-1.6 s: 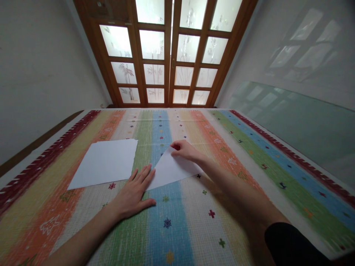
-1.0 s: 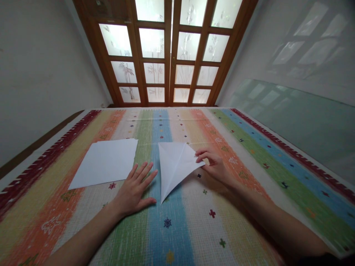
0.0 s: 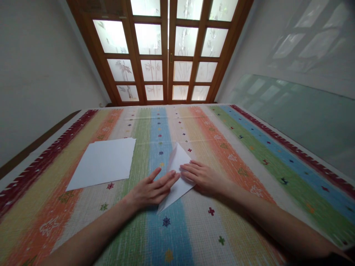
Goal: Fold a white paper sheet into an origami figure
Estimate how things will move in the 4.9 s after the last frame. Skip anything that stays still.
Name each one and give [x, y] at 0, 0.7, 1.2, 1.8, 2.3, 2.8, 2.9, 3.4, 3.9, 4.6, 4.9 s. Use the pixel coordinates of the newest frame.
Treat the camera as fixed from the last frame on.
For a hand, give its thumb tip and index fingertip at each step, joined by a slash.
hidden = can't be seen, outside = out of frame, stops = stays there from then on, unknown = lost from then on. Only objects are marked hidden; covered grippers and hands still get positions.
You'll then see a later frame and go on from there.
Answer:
creased white paper sheet: [179, 174] [173, 163] [174, 163] [172, 162] [173, 163] [171, 164] [171, 163] [169, 170] [173, 164] [172, 172] [172, 175]
left hand: [168, 189]/[171, 186] [150, 169]/[153, 165] [162, 169]/[165, 156] [175, 173]/[175, 158] [166, 174]/[168, 159] [155, 173]/[153, 156] [156, 175]/[153, 155] [150, 174]/[153, 161] [145, 173]/[151, 172] [145, 173]/[143, 156] [151, 180]/[158, 171]
right hand: [191, 182]/[182, 177] [190, 176]/[191, 179] [187, 166]/[187, 155] [177, 171]/[173, 157] [180, 170]/[180, 156] [187, 174]/[187, 157] [187, 176]/[186, 158] [192, 175]/[184, 165] [198, 179]/[193, 162] [188, 161]/[188, 150] [187, 165]/[185, 161]

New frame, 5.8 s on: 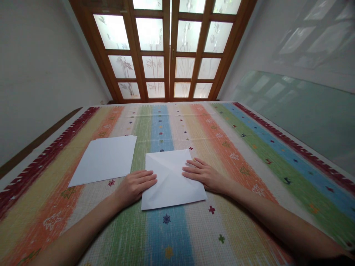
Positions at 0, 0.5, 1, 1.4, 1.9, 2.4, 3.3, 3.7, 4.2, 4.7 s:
creased white paper sheet: [171, 178] [169, 167] [169, 164] [170, 164] stops
left hand: [149, 186]/[160, 183] [149, 181]/[153, 177] [174, 187]/[179, 171] [178, 182]/[180, 164] [175, 177]/[177, 162] [174, 175]/[176, 161] unknown
right hand: [194, 181]/[182, 175] [192, 170]/[187, 174] [184, 160]/[185, 148] [185, 159]/[183, 150] [187, 157]/[184, 151] [187, 157]/[183, 152] [186, 158]/[184, 154] [185, 160]/[186, 156] [163, 155]/[166, 139] [163, 161]/[169, 145]

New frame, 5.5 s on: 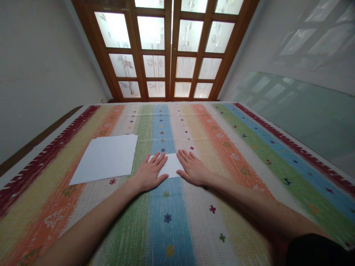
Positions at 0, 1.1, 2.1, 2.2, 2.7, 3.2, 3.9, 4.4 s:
left hand: [168, 175]/[167, 158] [158, 177]/[158, 160] [156, 176]/[157, 159] [155, 176]/[156, 160] [149, 177]/[152, 161] stops
right hand: [176, 171]/[176, 154] [149, 160]/[156, 143] [181, 171]/[180, 155] [184, 171]/[184, 155] [181, 173]/[183, 155] [154, 177]/[153, 159] [187, 172]/[184, 157] [192, 161]/[190, 148]

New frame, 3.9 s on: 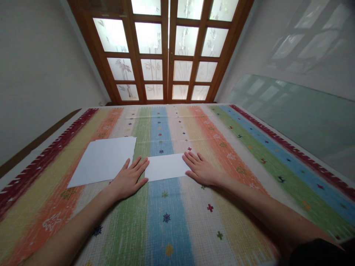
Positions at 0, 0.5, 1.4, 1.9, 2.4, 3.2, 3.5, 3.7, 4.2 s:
creased white paper sheet: [166, 167] [168, 166] [165, 167] [166, 162] [169, 173] [172, 183] [172, 183] [173, 182] [171, 170]
left hand: [147, 178]/[149, 162] [148, 180]/[149, 162] [149, 184]/[140, 155] [148, 185]/[153, 172] [144, 174]/[156, 171] [146, 203]/[159, 198] [146, 190]/[158, 186] [146, 190]/[156, 186] [149, 179]/[147, 169]
right hand: [184, 173]/[182, 158] [189, 162]/[187, 149] [181, 156]/[178, 157] [193, 161]/[193, 167] [195, 166]/[191, 169] [193, 196]/[180, 187] [195, 195]/[181, 187] [197, 194]/[183, 186] [192, 171]/[190, 162]

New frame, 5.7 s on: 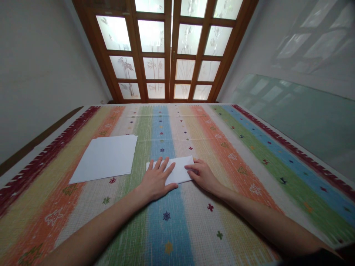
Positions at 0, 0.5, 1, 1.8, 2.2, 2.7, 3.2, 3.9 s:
left hand: [176, 185]/[174, 164] [176, 185]/[174, 164] [177, 185]/[174, 164] [177, 185]/[173, 164] [174, 181]/[173, 164] [170, 181]/[173, 165] [171, 181]/[170, 162] [162, 183]/[160, 164]
right hand: [189, 171]/[183, 169] [189, 171]/[184, 169] [187, 171]/[186, 159] [188, 173]/[189, 163] [188, 172]/[189, 161] [164, 166]/[167, 147] [164, 173]/[166, 156] [177, 181]/[182, 159]

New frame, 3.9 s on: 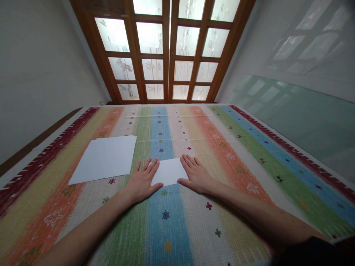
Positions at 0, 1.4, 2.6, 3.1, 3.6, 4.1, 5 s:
creased white paper sheet: [169, 171] [167, 172] [165, 173] [164, 175] [173, 144] [171, 155] [169, 153]
left hand: [161, 183]/[159, 164] [151, 186]/[150, 167] [150, 189]/[145, 163] [150, 188]/[144, 163] [149, 162]/[133, 139] [153, 153]/[144, 141] [154, 156]/[145, 143]
right hand: [176, 180]/[180, 159] [172, 178]/[170, 162] [192, 171]/[194, 154] [184, 181]/[184, 168] [198, 144]/[194, 143] [191, 149]/[191, 139] [187, 151]/[187, 149]

